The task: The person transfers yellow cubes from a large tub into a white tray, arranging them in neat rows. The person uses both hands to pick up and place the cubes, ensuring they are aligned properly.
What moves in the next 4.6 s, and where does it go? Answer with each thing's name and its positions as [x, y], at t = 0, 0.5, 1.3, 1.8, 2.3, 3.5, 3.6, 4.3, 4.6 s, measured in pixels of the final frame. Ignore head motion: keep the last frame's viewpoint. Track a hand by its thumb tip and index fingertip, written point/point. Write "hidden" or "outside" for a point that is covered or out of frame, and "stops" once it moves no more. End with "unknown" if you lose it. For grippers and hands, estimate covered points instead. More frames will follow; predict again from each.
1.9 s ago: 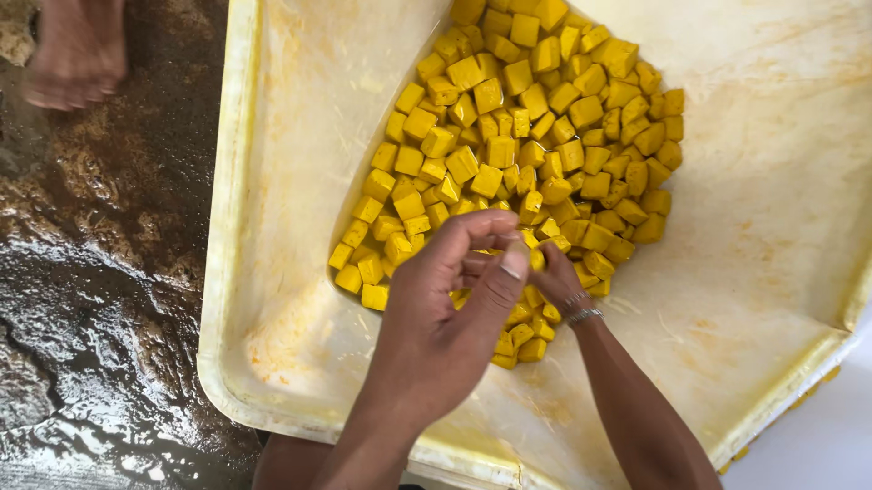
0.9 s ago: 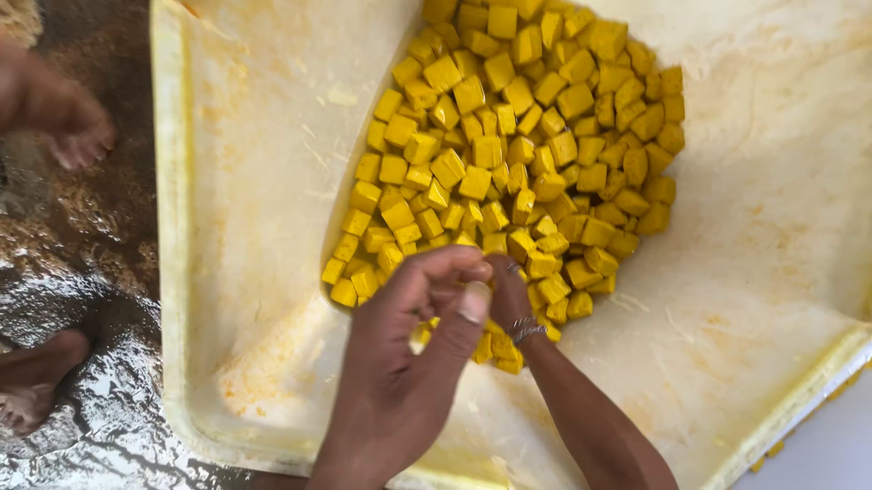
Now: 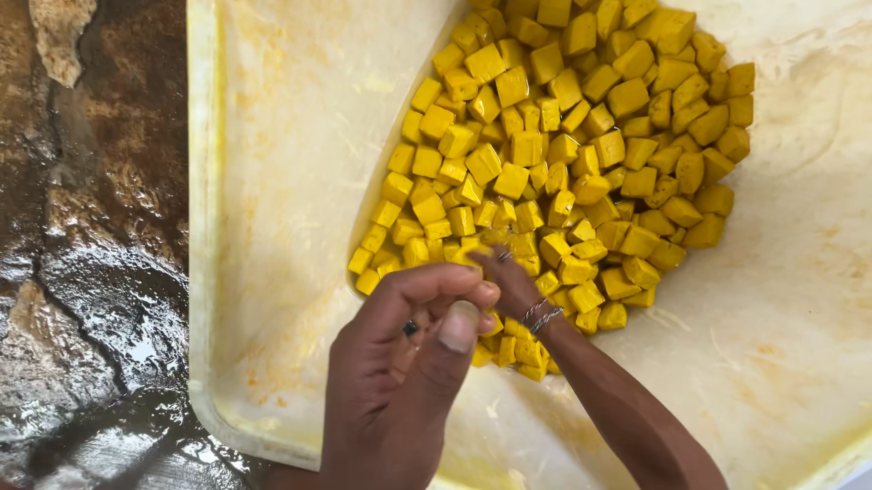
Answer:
stack of yellow cubes: hidden hidden [472, 312] outside outside outside outside hidden hidden
left hand: [461, 326]/[472, 294] [487, 339]/[489, 307] [502, 278]/[500, 252] outside outside outside outside outside outside
right hand: [471, 298]/[466, 261] [457, 299]/[438, 289] [467, 337]/[457, 277] outside outside outside/[687, 483] outside/[686, 483] [696, 482]/[696, 472] outside

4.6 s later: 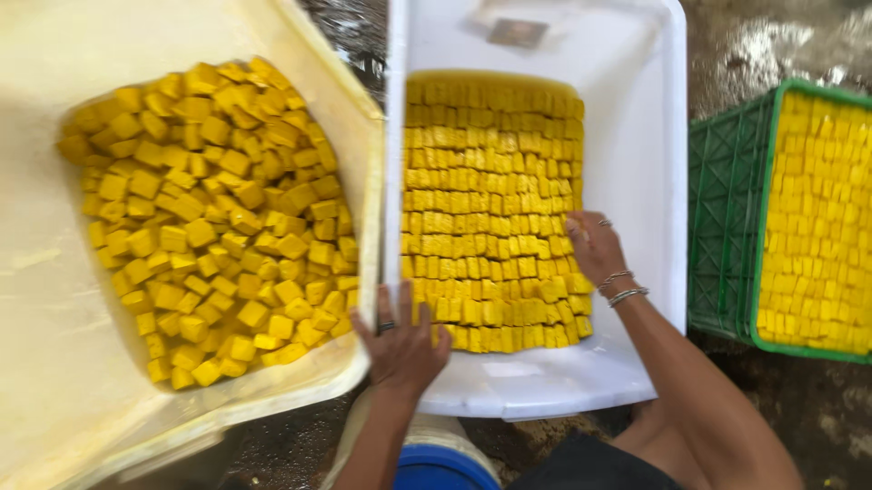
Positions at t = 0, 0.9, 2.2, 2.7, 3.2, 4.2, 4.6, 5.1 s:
stack of yellow cubes: hidden hidden hidden hidden hidden [265, 255] [570, 280] [592, 274]
left hand: [438, 328]/[420, 308] [89, 297]/[93, 288] [27, 330]/[41, 320] outside/[11, 326] outside [247, 285]/[254, 289] [331, 326]/[321, 321] [334, 339]/[319, 321]
right hand: [569, 223]/[571, 214] [375, 260]/[374, 242] [275, 331]/[283, 319] [246, 313]/[254, 309] [239, 296]/[238, 306] [264, 281]/[264, 218] [570, 263]/[566, 243] [598, 282]/[602, 247]

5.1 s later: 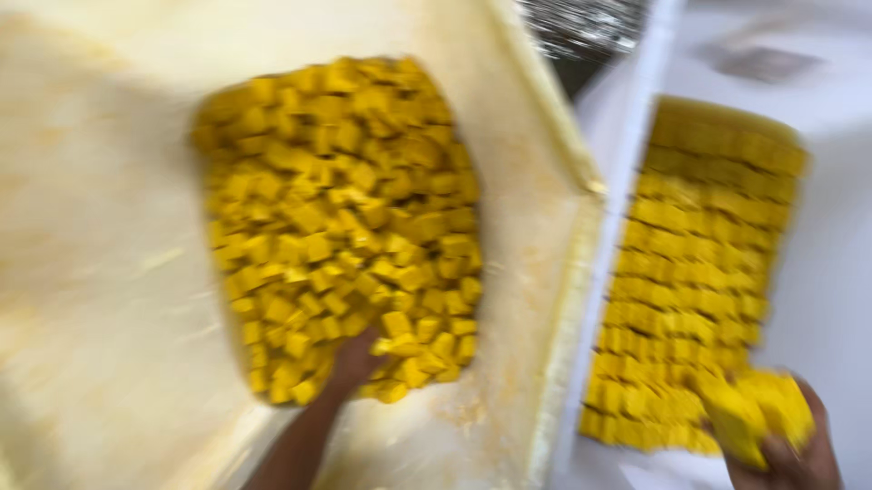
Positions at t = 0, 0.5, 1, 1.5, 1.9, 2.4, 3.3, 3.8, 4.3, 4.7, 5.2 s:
stack of yellow cubes: [756, 412] [752, 342] [682, 373] [643, 392] hidden hidden hidden hidden hidden hidden hidden
stack of yellow cubes: hidden hidden hidden [375, 299] [661, 371] [630, 378] [625, 382] [618, 362] hidden hidden hidden
left hand: [392, 353]/[380, 327] [366, 332]/[358, 304] [365, 351]/[359, 324] [406, 325]/[404, 295] [683, 382]/[655, 350] [635, 404]/[615, 361] [611, 385]/[609, 361] [619, 369]/[606, 330] outside/[500, 442] outside [248, 337]/[250, 308]
right hand: [771, 435]/[777, 377] [737, 367]/[750, 322] [697, 392]/[672, 367] [669, 414]/[639, 381] [657, 406]/[650, 375] [649, 406]/[640, 365] [654, 392]/[629, 365] [621, 381]/[627, 365] [604, 369]/[612, 353] [650, 339]/[649, 320] [442, 254]/[435, 236]

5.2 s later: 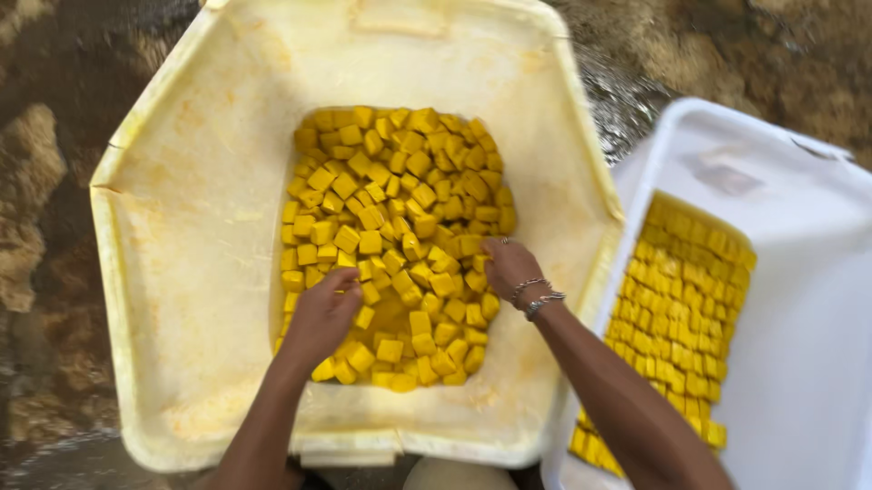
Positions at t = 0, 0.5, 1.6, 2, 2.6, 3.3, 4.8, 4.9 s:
stack of yellow cubes: hidden hidden [471, 243] [435, 219] [429, 225] [430, 198] [690, 426] [681, 430]
handful of yellow cubes: hidden hidden hidden hidden [387, 247] hidden [606, 335] [585, 336]
left hand: [358, 288]/[356, 271] [428, 245]/[417, 242] [393, 283]/[402, 272] [399, 282]/[402, 280] [394, 258]/[388, 244] [413, 268]/[399, 236] [622, 352]/[595, 327] [594, 345]/[579, 318]
right hand: [489, 258]/[484, 246] [488, 248]/[507, 242] [481, 251]/[476, 232] [444, 234]/[440, 214] [443, 231]/[424, 219] [425, 214]/[430, 183] [684, 444]/[689, 408] [676, 448]/[679, 413]

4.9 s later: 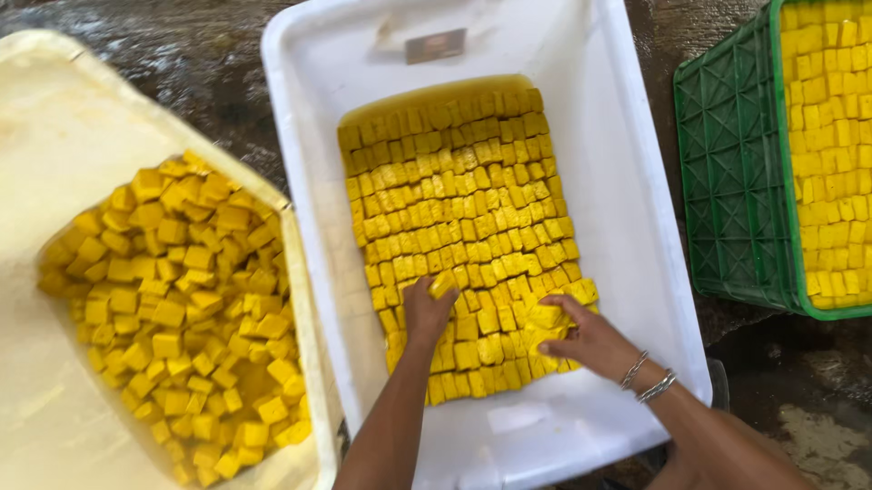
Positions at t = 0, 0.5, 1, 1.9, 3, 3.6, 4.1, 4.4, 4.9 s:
stack of yellow cubes: [545, 324] [547, 298] [476, 295] [460, 327] [498, 312] hidden hidden hidden hidden
handful of yellow cubes: [443, 284] [456, 271] [456, 271] [456, 271] [456, 271] [461, 270] [441, 278] [444, 282] [433, 280]
left hand: [458, 286]/[431, 271] [497, 337]/[461, 317] [529, 353]/[500, 333] [455, 338]/[448, 319] [494, 324]/[484, 309] [472, 291]/[455, 266] [429, 286]/[410, 278] [429, 295]/[417, 285] [398, 268]/[427, 266]
right hand: [541, 347]/[542, 305] [542, 317]/[546, 279] [481, 317]/[472, 282] [473, 347]/[465, 340] [503, 323]/[501, 300] [488, 274]/[468, 255] [463, 285]/[464, 262] [459, 279]/[467, 254] [437, 308]/[440, 265]

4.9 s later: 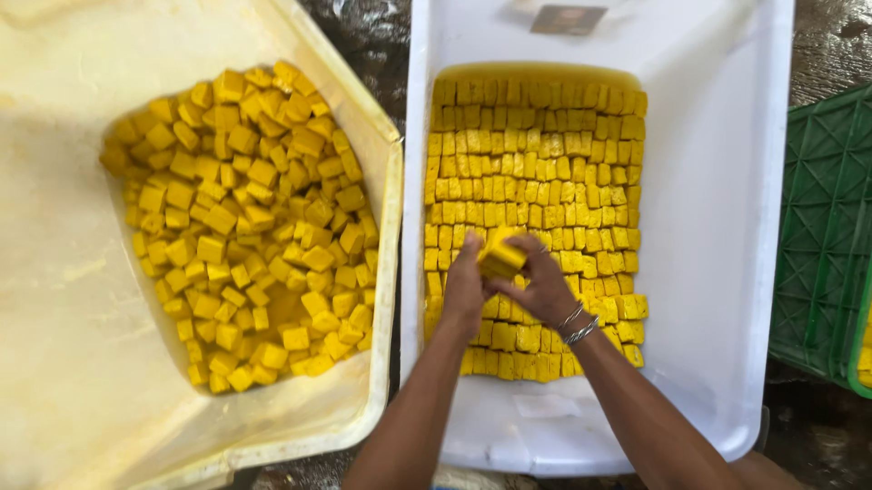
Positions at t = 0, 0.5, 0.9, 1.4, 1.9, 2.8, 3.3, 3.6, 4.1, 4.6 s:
handful of yellow cubes: [501, 256] [439, 301] hidden hidden hidden hidden hidden hidden hidden hidden
yellow cube: hidden hidden hidden hidden [340, 300] [339, 219] [372, 175] [414, 167] [524, 314] [445, 439]
yellow cube: hidden hidden hidden hidden hidden hidden hidden hidden [324, 296] [419, 427]
left hand: [469, 234]/[494, 240] [261, 301]/[259, 291] [287, 311]/[282, 305] [305, 313]/[299, 303] [356, 323]/[360, 319] [334, 238]/[346, 214] [379, 239]/[386, 222] [381, 260]/[384, 252] [328, 294]/[330, 278] [402, 364]/[449, 391]
right hand: [494, 285]/[510, 243] [459, 313]/[440, 300] [465, 315]/[454, 304] [478, 318]/[452, 304] [479, 324]/[465, 305] [329, 248]/[316, 207] [371, 199]/[379, 161] [416, 166]/[435, 142] [521, 318]/[528, 304] [424, 469]/[422, 433]

